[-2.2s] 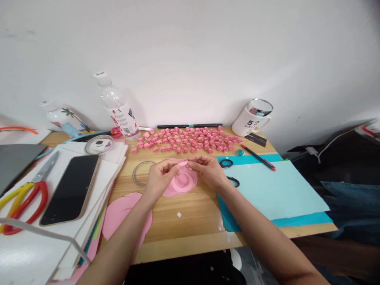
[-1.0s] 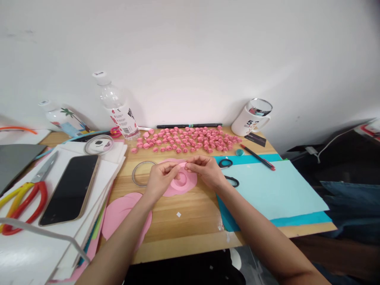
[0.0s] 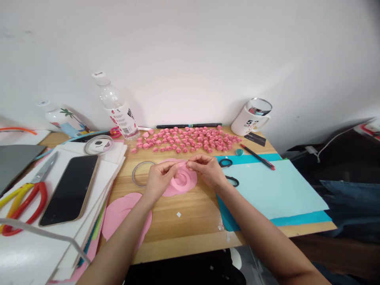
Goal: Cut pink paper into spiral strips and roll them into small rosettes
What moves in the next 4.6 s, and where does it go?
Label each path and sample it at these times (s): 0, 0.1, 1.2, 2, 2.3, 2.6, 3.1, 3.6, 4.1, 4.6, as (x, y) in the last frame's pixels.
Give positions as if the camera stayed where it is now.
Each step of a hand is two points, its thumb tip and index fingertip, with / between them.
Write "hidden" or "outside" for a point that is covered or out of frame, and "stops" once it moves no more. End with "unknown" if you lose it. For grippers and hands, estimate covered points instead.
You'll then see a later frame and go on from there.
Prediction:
left hand: (180, 165)/(178, 177) (179, 165)/(178, 177) (179, 165)/(178, 175) (181, 166)/(180, 174) (182, 167)/(183, 166) (179, 165)/(181, 165) (184, 168)/(185, 170) (184, 167)/(182, 177) stops

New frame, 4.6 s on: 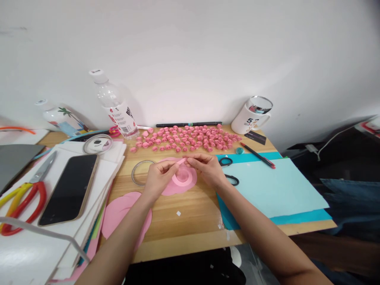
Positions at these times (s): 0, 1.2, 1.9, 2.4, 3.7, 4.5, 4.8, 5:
left hand: (181, 164)/(181, 174) (182, 167)/(181, 161) (179, 176)/(183, 153) (182, 165)/(184, 173) (182, 165)/(185, 173) (181, 164)/(185, 167) (185, 169)/(185, 165) (184, 169)/(184, 162)

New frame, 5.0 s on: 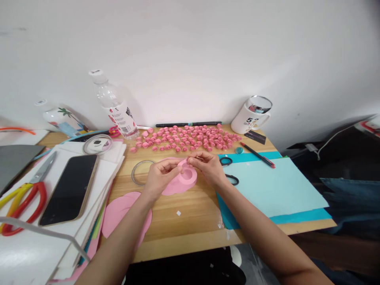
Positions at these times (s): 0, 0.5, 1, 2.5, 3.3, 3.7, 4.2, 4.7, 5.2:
left hand: (184, 169)/(184, 162) (182, 165)/(184, 169) (182, 166)/(181, 171) (183, 166)/(183, 173) (183, 166)/(183, 171) (185, 168)/(186, 166) (185, 169)/(185, 165) (187, 171)/(187, 167) (182, 165)/(184, 170)
right hand: (189, 159)/(190, 158) (187, 162)/(190, 158) (188, 162)/(191, 159) (189, 158)/(191, 157) (188, 160)/(188, 157) (188, 165)/(190, 161) (186, 162)/(189, 161) (186, 167)/(189, 163) (185, 163)/(186, 163)

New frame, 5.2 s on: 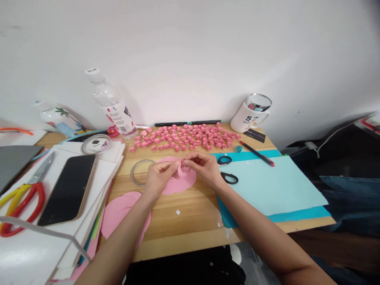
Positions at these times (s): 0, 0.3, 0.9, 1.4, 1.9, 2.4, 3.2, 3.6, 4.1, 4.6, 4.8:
pink paper spiral strip: (182, 168) (183, 166) (183, 162) (181, 160) (181, 163) (174, 161) (177, 163) (180, 163) stops
left hand: (181, 164)/(183, 170) (182, 165)/(182, 164) (178, 162)/(177, 160) (180, 164)/(178, 160) (187, 170)/(183, 162) (174, 161)/(173, 160) (177, 162)/(174, 158) (180, 164)/(176, 159) (181, 165)/(180, 161) (181, 166)/(181, 163) (181, 167)/(183, 164)
right hand: (184, 162)/(184, 162) (183, 164)/(185, 162) (181, 171)/(181, 151) (185, 162)/(187, 151) (184, 163)/(187, 154) (180, 167)/(179, 167) (178, 167)/(179, 171) (182, 163)/(183, 168) (183, 162)/(182, 163) (183, 164)/(182, 164) (184, 166)/(181, 167)

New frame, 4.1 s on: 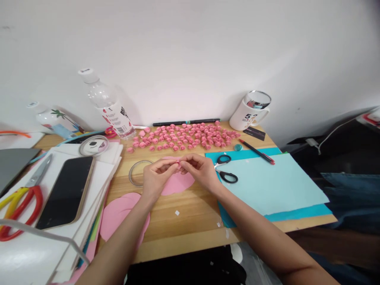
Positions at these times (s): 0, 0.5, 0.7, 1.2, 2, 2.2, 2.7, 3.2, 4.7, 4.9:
pink paper spiral strip: (179, 164) (179, 165) (179, 166) (178, 165) (177, 163) (178, 163) (179, 163) (174, 162) (154, 154) (152, 153)
thin tape roll: (140, 173) (140, 173) (140, 173) (140, 173) (140, 173) (140, 173) (140, 173) (140, 173) (159, 171) (160, 171)
left hand: (179, 166)/(178, 161) (179, 167)/(180, 163) (179, 167)/(181, 164) (180, 168)/(181, 165) (180, 165)/(178, 161) (182, 165)/(179, 160) (182, 166)/(180, 157) (176, 165)/(177, 157) (155, 157)/(154, 148) (153, 158)/(150, 149)
right hand: (181, 163)/(180, 163) (180, 164)/(180, 165) (182, 167)/(179, 167) (180, 168)/(181, 168) (179, 167)/(179, 167) (180, 165)/(180, 165) (181, 165)/(182, 165) (177, 164)/(177, 163) (171, 180)/(158, 173) (202, 167)/(195, 146)

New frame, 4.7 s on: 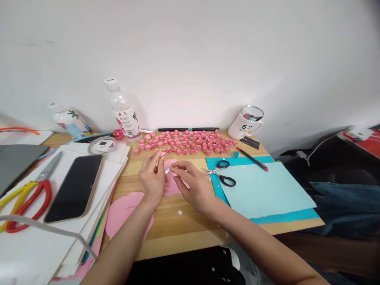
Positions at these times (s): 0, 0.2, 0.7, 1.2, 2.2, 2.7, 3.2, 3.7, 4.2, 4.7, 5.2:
pink paper spiral strip: (163, 154) (161, 154) (161, 154) (163, 154) (165, 156) (180, 165) (180, 164) (182, 166) (181, 166) (183, 166) (186, 171)
thin tape roll: (164, 172) (165, 171) (166, 170) (168, 171) (171, 168) (178, 180) stops
small black-handled scissors: (220, 173) (220, 173) (219, 174) (203, 182) (211, 166) (223, 176) (225, 173) stops
left hand: (164, 158)/(163, 149) (162, 158)/(160, 150) (163, 157)/(162, 150) (165, 158)/(164, 150) (166, 160)/(167, 152) (181, 167)/(184, 163) (182, 164)/(183, 162) (183, 167)/(185, 164) (183, 166)/(184, 163) (185, 167)/(186, 162) (190, 172)/(190, 169)
right hand: (178, 178)/(167, 171) (206, 168)/(200, 148) (235, 179)/(218, 167) (201, 190)/(194, 170) (214, 171)/(208, 164) (225, 170)/(219, 169) (213, 171)/(213, 172) (213, 171)/(214, 173) (212, 168)/(215, 171) (186, 167)/(189, 171) (189, 173)/(193, 176)

